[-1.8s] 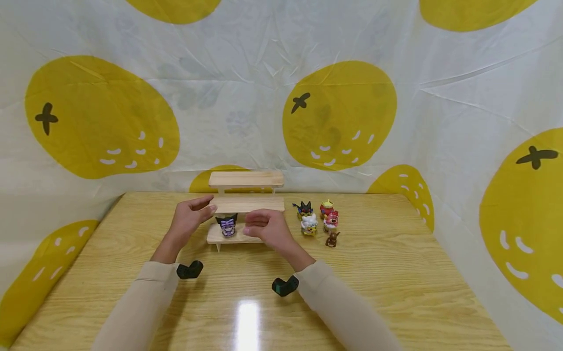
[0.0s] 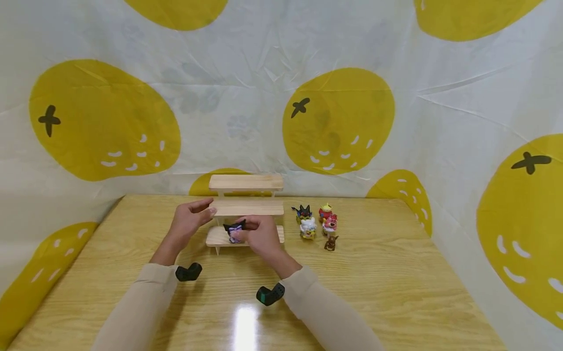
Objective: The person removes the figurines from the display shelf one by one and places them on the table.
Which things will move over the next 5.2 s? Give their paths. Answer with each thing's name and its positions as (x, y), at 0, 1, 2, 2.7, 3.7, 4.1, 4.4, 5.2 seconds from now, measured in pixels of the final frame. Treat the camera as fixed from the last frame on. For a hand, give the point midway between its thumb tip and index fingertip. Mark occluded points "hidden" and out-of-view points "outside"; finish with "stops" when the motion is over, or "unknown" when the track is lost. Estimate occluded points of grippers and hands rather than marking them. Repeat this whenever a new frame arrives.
purple and black figurine: (235, 232) (257, 233) (273, 234) (284, 235) (299, 236) (304, 235) (307, 235) (310, 237)
right hand: (236, 230) (260, 231) (277, 232) (289, 232) (304, 234) (309, 233) (312, 234) (314, 235)

